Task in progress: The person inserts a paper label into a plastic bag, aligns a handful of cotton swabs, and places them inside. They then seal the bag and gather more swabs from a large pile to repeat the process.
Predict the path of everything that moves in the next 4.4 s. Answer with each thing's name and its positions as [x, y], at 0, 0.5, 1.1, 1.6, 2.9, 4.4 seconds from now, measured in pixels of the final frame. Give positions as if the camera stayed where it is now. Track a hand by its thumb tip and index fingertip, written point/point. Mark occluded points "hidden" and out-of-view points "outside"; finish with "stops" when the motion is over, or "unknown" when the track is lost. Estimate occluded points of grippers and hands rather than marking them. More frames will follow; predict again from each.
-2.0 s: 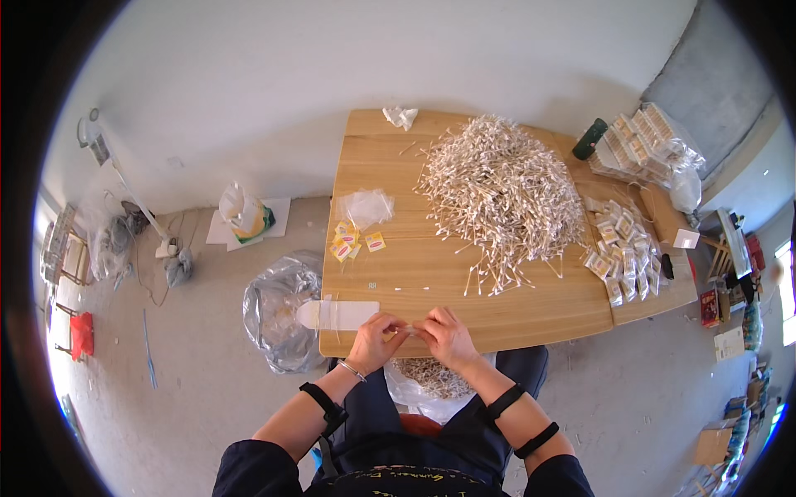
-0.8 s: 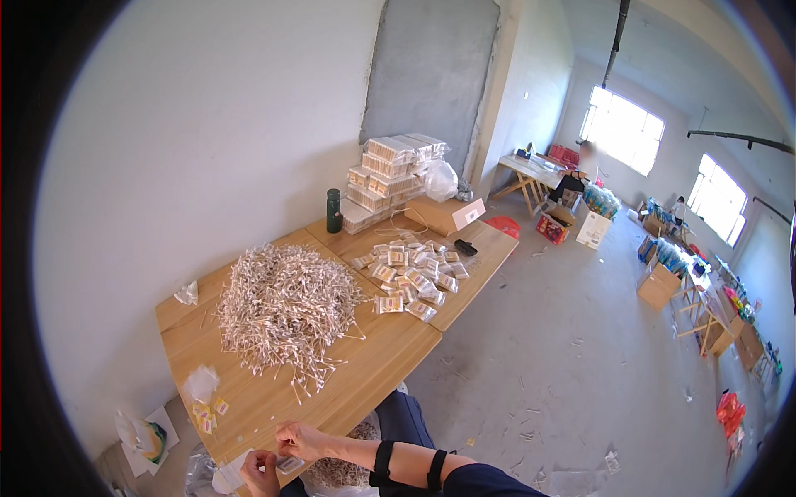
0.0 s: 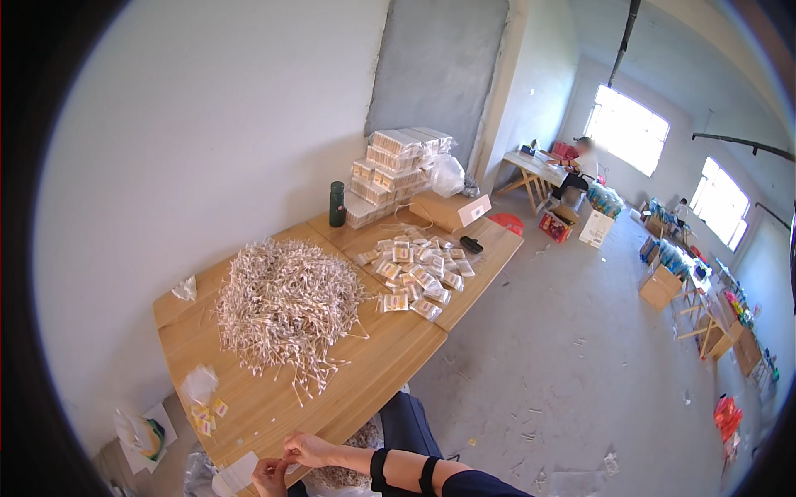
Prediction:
clear plastic bag filled with cotton swabs: [289, 466] [289, 466] [287, 466] [289, 469] [293, 451] [317, 468]
left hand: [282, 462]/[281, 463] [284, 464]/[283, 465] [282, 466]/[279, 466] [282, 477]/[282, 466] [268, 450]/[261, 438] [326, 481]/[308, 462]
right hand: [288, 461]/[292, 457] [291, 461]/[293, 460] [296, 462]/[292, 458] [297, 465]/[291, 457] [298, 448]/[297, 436] [297, 445]/[298, 455]

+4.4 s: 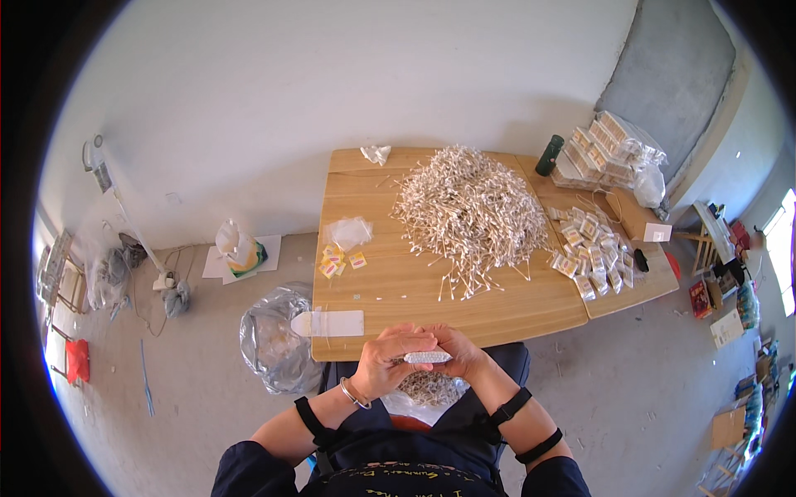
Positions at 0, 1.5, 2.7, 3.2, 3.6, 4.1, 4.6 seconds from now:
clear plastic bag filled with cotton swabs: [427, 357] [406, 341] [391, 337] stops
left hand: [430, 372]/[431, 345] [399, 345]/[396, 335] [387, 333]/[386, 335] [386, 332]/[384, 333] [385, 335]/[383, 336] [384, 341]/[386, 338] [386, 340]/[389, 336]
right hand: [419, 328]/[412, 337] [415, 341]/[414, 337] [397, 332]/[397, 332] [394, 333]/[400, 332] [397, 337]/[399, 329] stops

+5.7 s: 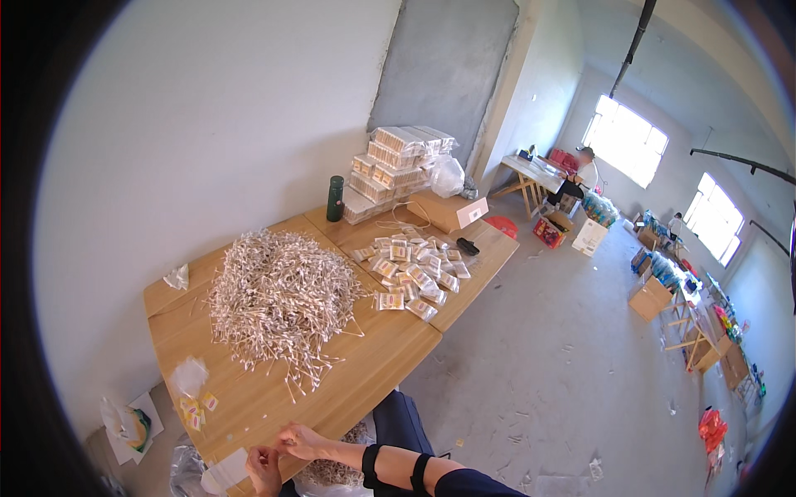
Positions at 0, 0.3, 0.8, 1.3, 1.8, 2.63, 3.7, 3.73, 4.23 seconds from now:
clear plastic bag filled with cotton swabs: [277, 454] [278, 454] [277, 455] [277, 455] [277, 453] [273, 453] [291, 440] [289, 442] [290, 448]
left hand: [270, 450]/[267, 454] [271, 452]/[268, 454] [272, 453]/[269, 454] [271, 452]/[267, 453] [271, 451]/[268, 452] [278, 456]/[269, 453] [290, 451]/[279, 445] stops
right hand: [282, 447]/[284, 445] [280, 450]/[283, 453] [279, 452]/[281, 454] [278, 451]/[279, 453] [279, 451]/[280, 453] [278, 449]/[279, 449] [298, 449]/[292, 438] [297, 449]/[290, 437] [301, 443]/[293, 438]

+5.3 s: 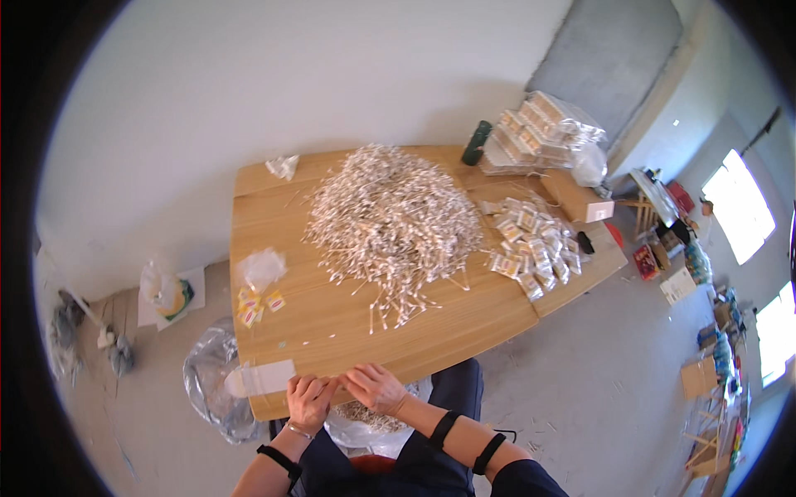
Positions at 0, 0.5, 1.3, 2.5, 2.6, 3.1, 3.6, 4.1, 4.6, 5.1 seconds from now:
clear plastic bag filled with cotton swabs: [338, 388] [342, 384] [333, 374] [330, 375] [330, 374] [342, 373] [339, 378] [354, 364] [373, 397] [485, 283]
left hand: [329, 393]/[337, 382] [330, 386]/[336, 377] [326, 373]/[320, 369] [321, 371]/[317, 375] [321, 371]/[317, 375] [334, 375]/[337, 369] [328, 390]/[337, 376] [332, 386]/[322, 357] [386, 410]/[383, 395] [314, 389]/[305, 363]
right hand: [353, 390]/[348, 379] [352, 388]/[347, 377] [333, 377]/[334, 370] [334, 372]/[334, 371] [335, 371]/[334, 371] [360, 374]/[348, 364] [352, 378]/[343, 368] [368, 349]/[366, 355] [371, 384]/[365, 391] [496, 301]/[489, 303]

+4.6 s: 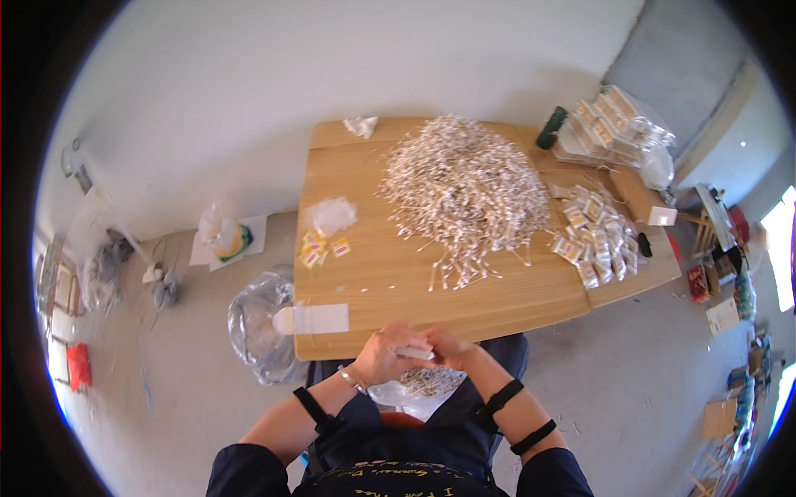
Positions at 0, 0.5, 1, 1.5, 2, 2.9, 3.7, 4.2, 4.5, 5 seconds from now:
clear plastic bag filled with cotton swabs: [415, 352] [538, 263] [565, 218] stops
left hand: [426, 366]/[427, 351] [357, 341]/[354, 313] [360, 318]/[357, 316] [345, 326]/[343, 324] [349, 323]/[347, 320] [340, 331]/[337, 330] [342, 334]/[340, 333] [344, 330]/[342, 327] stops
right hand: [415, 343]/[408, 348] [547, 282]/[539, 283] [447, 275]/[446, 272] [541, 218]/[552, 222] [512, 221]/[515, 224] [517, 182]/[519, 184] [520, 174]/[528, 177] [532, 198]/[535, 205] [522, 205]/[519, 206] [530, 209]/[533, 219]

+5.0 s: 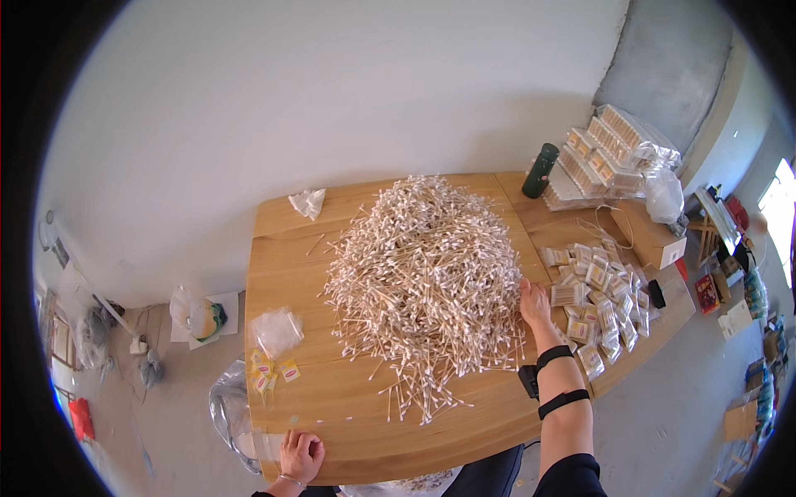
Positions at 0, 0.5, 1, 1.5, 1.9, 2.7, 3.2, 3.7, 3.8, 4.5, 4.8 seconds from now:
empty clear zip bag: hidden hidden hidden hidden hidden [283, 328] [295, 325] [277, 384] [271, 404] [249, 445] [234, 444]
left hand: [317, 445]/[315, 442] [323, 440]/[320, 439] [327, 437]/[324, 437] [330, 436]/[327, 437] [331, 437]/[327, 438] [333, 436]/[329, 435] [336, 437]/[331, 438] [313, 426]/[312, 423] [292, 429]/[287, 425] [251, 449]/[254, 446] [249, 458]/[246, 456]
right hand: [523, 281]/[527, 287] [501, 301]/[503, 300] [442, 329]/[467, 292] [410, 360]/[399, 345] [339, 342]/[343, 334] [315, 330]/[324, 330] [319, 328]/[329, 329] [307, 389]/[312, 388] [302, 405]/[305, 401] [258, 455]/[264, 455] [244, 446]/[249, 438]

